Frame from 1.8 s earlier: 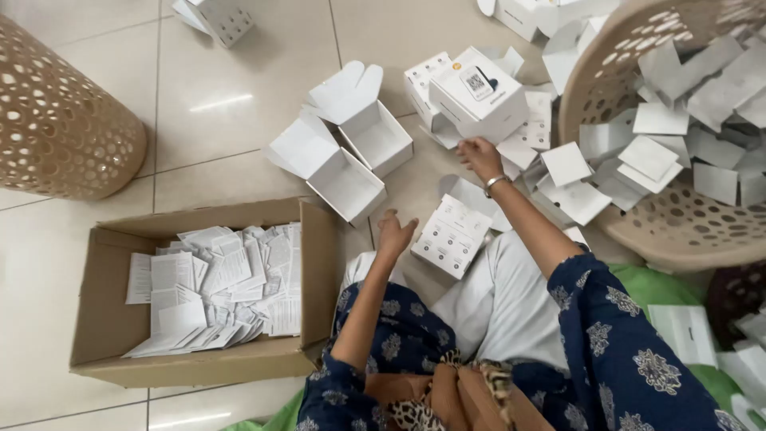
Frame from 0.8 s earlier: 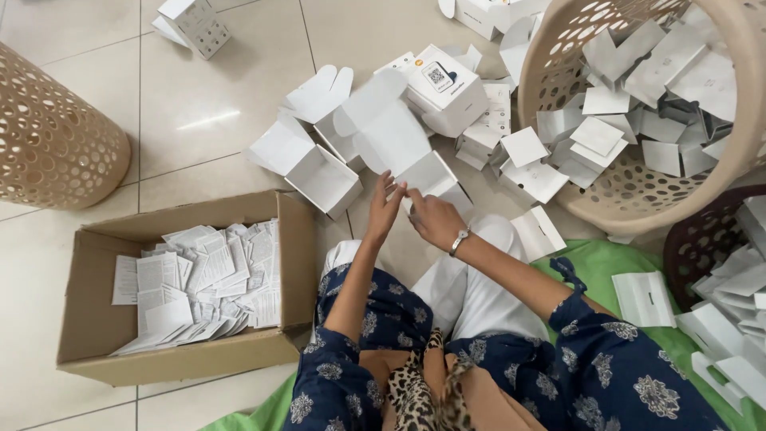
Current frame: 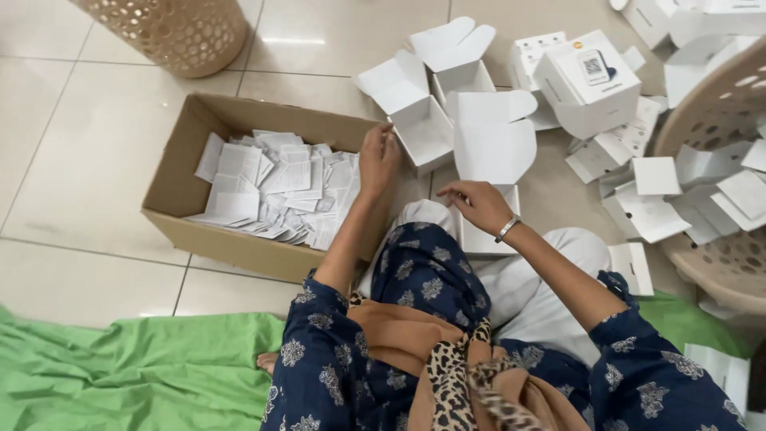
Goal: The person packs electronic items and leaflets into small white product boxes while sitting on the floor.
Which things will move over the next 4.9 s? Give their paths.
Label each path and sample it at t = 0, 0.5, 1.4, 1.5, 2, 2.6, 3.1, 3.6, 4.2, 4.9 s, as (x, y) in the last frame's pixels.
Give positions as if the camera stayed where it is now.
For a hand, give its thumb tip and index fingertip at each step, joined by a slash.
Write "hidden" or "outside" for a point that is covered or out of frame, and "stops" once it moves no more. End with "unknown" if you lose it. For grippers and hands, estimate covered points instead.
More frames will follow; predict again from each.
white leaflet with round logo: hidden hidden (312, 157) (315, 161) (334, 188) (338, 176) (343, 165) (347, 161) (343, 156) hidden
white leaflet with QR code: hidden hidden hidden hidden hidden hidden hidden hidden (290, 156) (328, 172)
white leaflet with QR code: hidden hidden (337, 191) (336, 201) (343, 216) stops
left hand: (392, 136)/(390, 124) (330, 193)/(294, 166) (319, 192)/(318, 180) (319, 196)/(320, 183) (319, 171)/(320, 169) (350, 204)/(348, 190) (333, 172)/(327, 179) (317, 182)/(317, 184) (276, 147)/(281, 153) (316, 156)/(317, 155)
right hand: (458, 201)/(441, 198) (354, 186)/(351, 185) (333, 177)/(349, 149) (336, 184)/(347, 154) (337, 188)/(350, 154) (351, 183)/(353, 150) (347, 171)/(355, 148) (352, 165)/(359, 149) (355, 165)/(363, 155) (341, 184)/(353, 169)

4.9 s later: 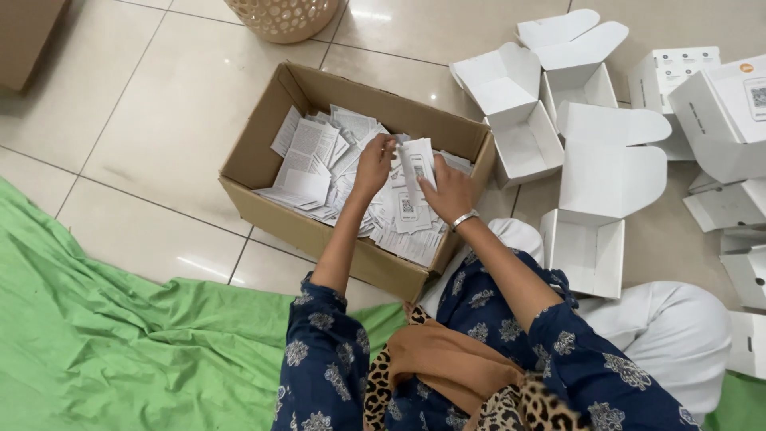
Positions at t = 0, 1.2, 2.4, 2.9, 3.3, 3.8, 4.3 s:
folded white cardboard insert: (747, 342) (747, 342) (747, 342) (747, 342) outside (653, 211) (595, 217)
white leaflet with QR code: (418, 168) (428, 163) (608, 223) (607, 261) stops
left hand: (393, 143)/(394, 141) (366, 182)/(364, 177) (591, 182)/(587, 180) (636, 235)/(628, 212) (663, 238)/(654, 209) (649, 187)/(634, 195) (605, 201)/(554, 189)
right hand: (418, 178)/(434, 164) (429, 175)/(443, 164) (599, 230)/(604, 225) (747, 281)/outside outside (649, 230)/(674, 217) (602, 229)/(613, 220)

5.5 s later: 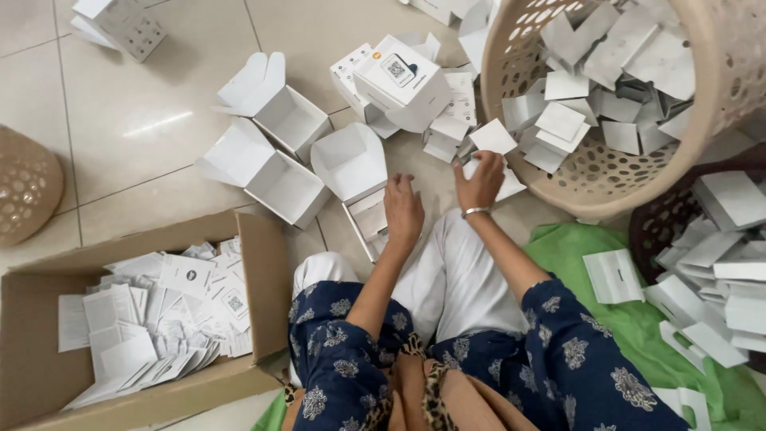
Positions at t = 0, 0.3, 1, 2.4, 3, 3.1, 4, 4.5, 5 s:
white product box: (373, 219) (382, 228) (382, 228) (364, 227) (373, 224) (377, 227) (377, 239) (381, 227) (384, 222)
white cardboard insert with round hole: (496, 180) (483, 181) (380, 205) (371, 226) (371, 219) (372, 222) (378, 233) (378, 218) (385, 215)
left hand: (416, 195)/(409, 177) (441, 197)/(433, 178) (356, 190)/(353, 189) (352, 211)/(356, 204) (330, 178)/(333, 178) (326, 169)/(332, 177) (363, 218)/(356, 184) (338, 172)/(361, 166) (347, 183)/(365, 178)
right hand: (455, 165)/(479, 154) (478, 197)/(503, 160) (389, 192)/(374, 174) (370, 218)/(369, 192) (381, 233)/(378, 212) (382, 236)/(376, 216) (454, 146)/(430, 160) (427, 154)/(404, 159) (421, 157)/(395, 174)

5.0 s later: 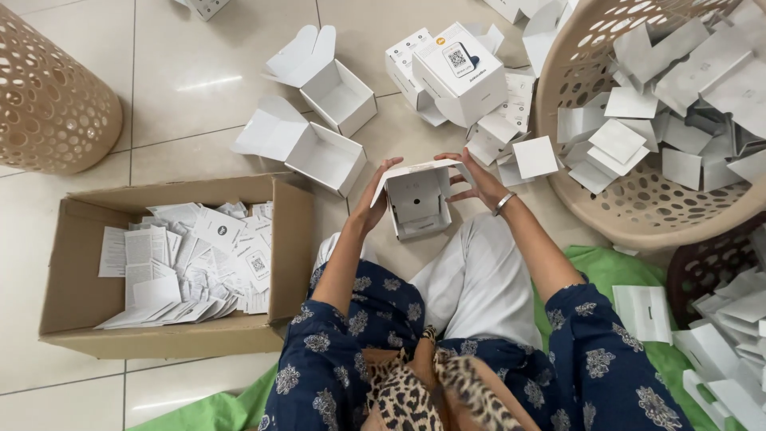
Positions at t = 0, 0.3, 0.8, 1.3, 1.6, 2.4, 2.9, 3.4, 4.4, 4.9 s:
white product box: (419, 201) (423, 197) (425, 192) (427, 205) (400, 204) (453, 217) outside hidden hidden hidden
white product box: (324, 158) (324, 158) (324, 158) (324, 158) (324, 158) (316, 133) (321, 151) (331, 148) (431, 222) (431, 222)
white product box: (339, 97) (339, 97) (339, 97) (339, 97) (339, 97) (339, 97) (339, 97) (366, 103) (477, 177) (477, 177)
left hand: (385, 161)/(403, 160) (386, 163)/(406, 160) (391, 158)/(407, 154) (407, 184)/(383, 168) (385, 185)/(373, 185) (355, 155)/(339, 141) (342, 185)/(347, 182) (350, 180)/(355, 177) (268, 211)/(266, 195) (263, 265)/(249, 258)
right hand: (465, 145)/(434, 159) (462, 152)/(446, 157) (455, 152)/(442, 149) (431, 188)/(438, 163) (412, 193)/(422, 168) (447, 187)/(443, 181) outside (386, 133)/(384, 128) (330, 229)/(327, 225) (288, 239)/(290, 239)

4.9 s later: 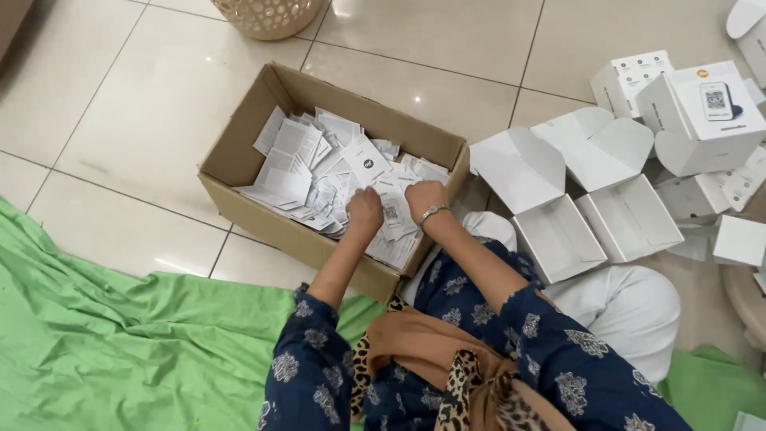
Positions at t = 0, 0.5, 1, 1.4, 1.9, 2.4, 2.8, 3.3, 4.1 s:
white leaflet with QR code: (391, 213) (391, 213) (387, 207) (393, 196) (400, 183) (402, 188) (403, 186) hidden hidden
white leaflet with round logo: (366, 160) (366, 160) hidden hidden hidden (365, 169) (349, 175) (405, 181) hidden
left hand: (376, 207)/(367, 195) (377, 182)/(376, 183) (394, 173)/(392, 169) (379, 170)/(338, 170) (371, 181)/(342, 170) (356, 170)/(347, 160) (348, 161)/(354, 158) (389, 170)/(390, 173) (358, 212)/(349, 203)
right hand: (415, 196)/(415, 196) (408, 201)/(420, 175) (395, 213)/(405, 184) (402, 204)/(409, 195) (404, 187)/(414, 179) (411, 179)/(420, 173) (417, 175)/(424, 168) (401, 186)/(424, 164) (399, 199)/(407, 178)

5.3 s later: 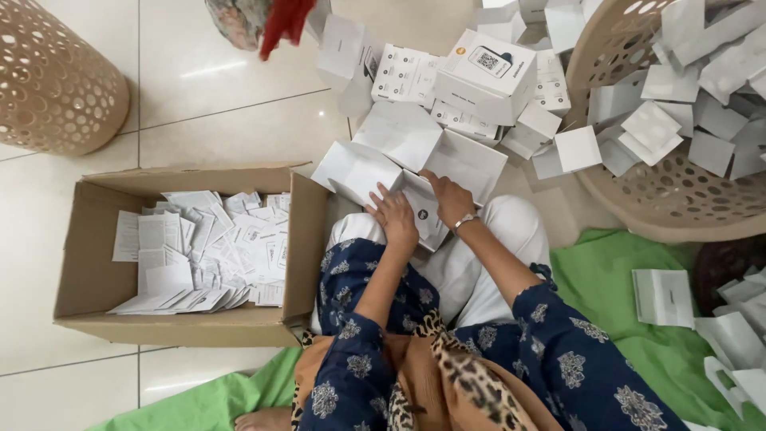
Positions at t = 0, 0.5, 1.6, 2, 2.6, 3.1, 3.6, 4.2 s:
folded white cardboard insert: (663, 297) (663, 297) (663, 297) (663, 297) (645, 273) (513, 199) (438, 169) (412, 199)
left hand: (405, 219)/(397, 187) (395, 199)/(400, 170) (401, 195)/(401, 169) (544, 176)/(555, 151) (629, 249)/(633, 230) (504, 166)/(511, 176) (431, 170)/(421, 156) (379, 189)/(380, 178)
right hand: (445, 201)/(423, 170) (437, 197)/(422, 163) (430, 196)/(425, 166) (559, 188)/(564, 175) (642, 283)/(688, 282) (548, 207)/(553, 182) (463, 179)/(474, 160) (418, 191)/(403, 179)

